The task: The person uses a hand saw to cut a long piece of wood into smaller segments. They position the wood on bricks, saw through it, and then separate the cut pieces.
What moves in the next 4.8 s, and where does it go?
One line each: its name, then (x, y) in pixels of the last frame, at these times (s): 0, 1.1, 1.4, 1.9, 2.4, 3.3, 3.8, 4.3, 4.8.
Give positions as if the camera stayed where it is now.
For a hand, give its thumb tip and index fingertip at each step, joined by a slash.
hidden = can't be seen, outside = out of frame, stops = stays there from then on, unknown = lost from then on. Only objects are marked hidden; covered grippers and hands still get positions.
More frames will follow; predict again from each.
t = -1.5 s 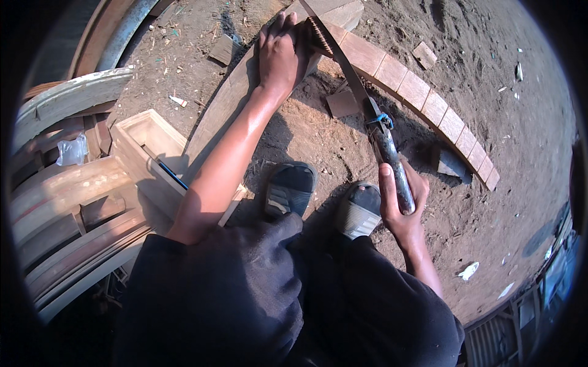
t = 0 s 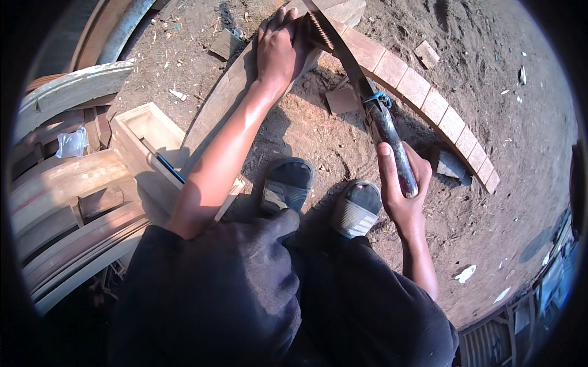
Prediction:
hand saw with blue cord on handle: (362, 85) (362, 76) (371, 105) (373, 91) (361, 83) (367, 87) (370, 105) (367, 94) (368, 97)
left hand: (292, 30)/(294, 9) (303, 21)/(295, 6) (307, 20)/(295, 7) (302, 19)/(297, 5) (296, 18)/(290, 6) (300, 18)/(295, 7) (297, 20)/(292, 8) (306, 22)/(297, 9) (304, 22)/(296, 6)
right hand: (383, 144)/(384, 165) (381, 131)/(383, 153) (388, 171)/(389, 183) (393, 152)/(386, 164) (381, 142)/(381, 160) (385, 145)/(385, 164) (387, 166)/(386, 176) (383, 152)/(383, 167) (371, 168)/(382, 167)

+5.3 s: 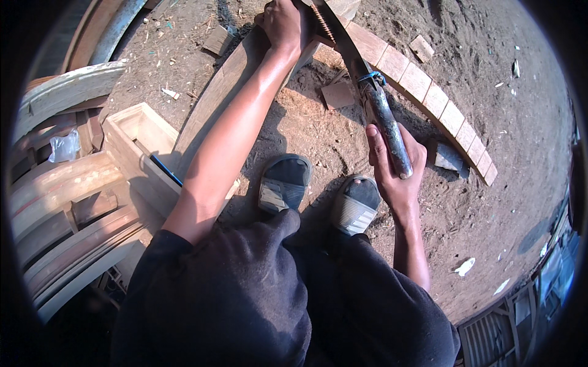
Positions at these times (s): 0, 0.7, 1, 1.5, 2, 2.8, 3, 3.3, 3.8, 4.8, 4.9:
hand saw with blue cord on handle: (360, 70) (366, 86) (363, 70) (376, 90) (378, 92) (364, 85) (375, 87) (375, 96) (384, 99) (378, 96) (361, 71)
left hand: outside (281, 8)/(279, 3) (284, 8)/outside (294, 6)/outside (286, 5)/outside (280, 6)/outside (287, 4)/outside (282, 3)/outside (288, 3)/outside outside outside
right hand: (369, 130)/(372, 134) (383, 160)/(381, 151) (384, 141)/(383, 135) (390, 161)/(390, 155) (395, 164)/(396, 160) (382, 155)/(382, 154) (393, 158)/(392, 159) (392, 170)/(392, 167) (400, 172)/(401, 166) (391, 166)/(393, 166) (377, 140)/(378, 135)

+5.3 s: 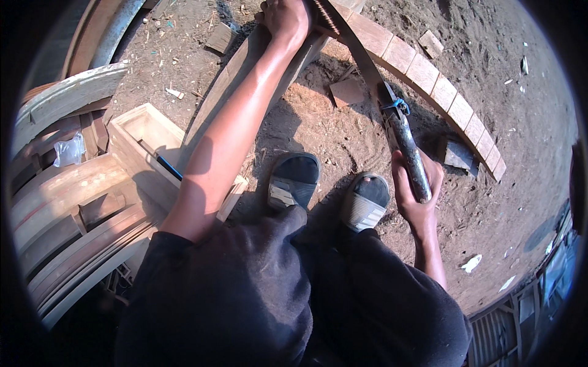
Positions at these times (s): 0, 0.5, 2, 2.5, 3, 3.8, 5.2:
hand saw with blue cord on handle: (382, 92) (361, 67) (357, 47) (348, 43) (348, 45) (389, 111) (360, 66)
long wooden beam with crosswise saw cuts: (412, 66) (401, 61) (403, 65) (402, 61) (402, 61) (411, 62) (400, 58)
left hand: outside outside outside/(289, 0) outside outside outside outside
right hand: (398, 162)/(401, 158) (381, 133)/(382, 133) (375, 112)/(389, 100) (370, 115)/(386, 98) (369, 113)/(381, 105) (403, 189)/(407, 190) (379, 133)/(380, 128)

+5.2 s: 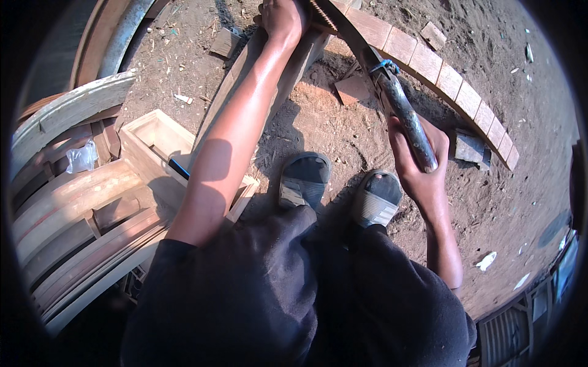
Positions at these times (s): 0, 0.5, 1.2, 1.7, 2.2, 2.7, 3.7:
hand saw with blue cord on handle: (373, 62) (378, 63) (404, 100) (400, 99) (403, 95) (390, 93) (391, 91)
right hand: (393, 130)/(395, 126) (398, 133)/(399, 127) (424, 173)/(425, 174) (415, 172)/(417, 170) (415, 163)/(415, 156) (407, 162)/(406, 161) (405, 163)/(406, 158)

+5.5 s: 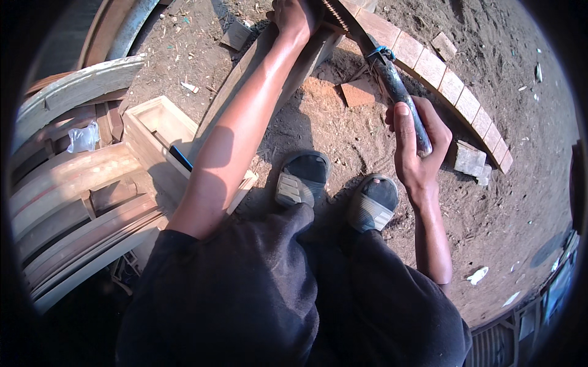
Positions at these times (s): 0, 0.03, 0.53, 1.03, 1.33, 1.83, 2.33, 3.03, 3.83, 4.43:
hand saw with blue cord on handle: (375, 50) (378, 47) (380, 42) (385, 51) (385, 46) (378, 68) (380, 69) (384, 89) (391, 96) (373, 57)
right hand: (403, 102)/(402, 103) (406, 96)/(405, 94) (391, 100)/(407, 77) (395, 101)/(406, 97) (402, 96)/(399, 101) (392, 133)/(393, 127) (394, 134)/(394, 131) (395, 160)/(397, 152) (398, 166)/(400, 158) (386, 120)/(386, 119)

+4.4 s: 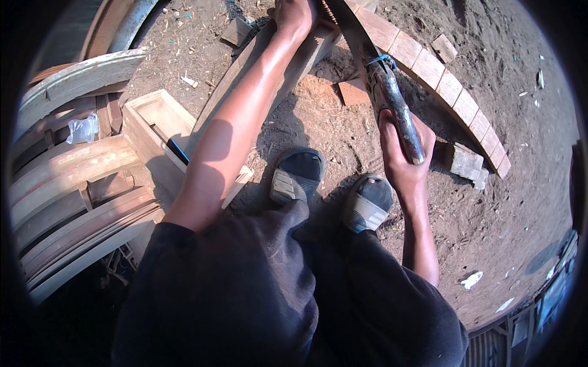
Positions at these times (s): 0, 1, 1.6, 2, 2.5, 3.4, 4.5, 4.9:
hand saw with blue cord on handle: (372, 60) (381, 61) (509, 153) (513, 185) (513, 196) (504, 204) (449, 92) (434, 90)
long wooden beam with crosswise saw cuts: (417, 61) (419, 62) (421, 62) (429, 71) (433, 73) (426, 50) (407, 32) (419, 31)
left hand: outside outside outside (361, 152)/(381, 126) (387, 61)/(400, 37) (366, 63)/(354, 23) (345, 50)/(332, 10) (362, 44)/(348, 9)
right hand: (383, 123)/(383, 122) (395, 121)/(394, 126) (488, 211)/(475, 226) (488, 235)/(475, 247) (486, 237)/(475, 245) (486, 230)/(477, 234) (436, 161)/(431, 164) (414, 156)/(411, 157)

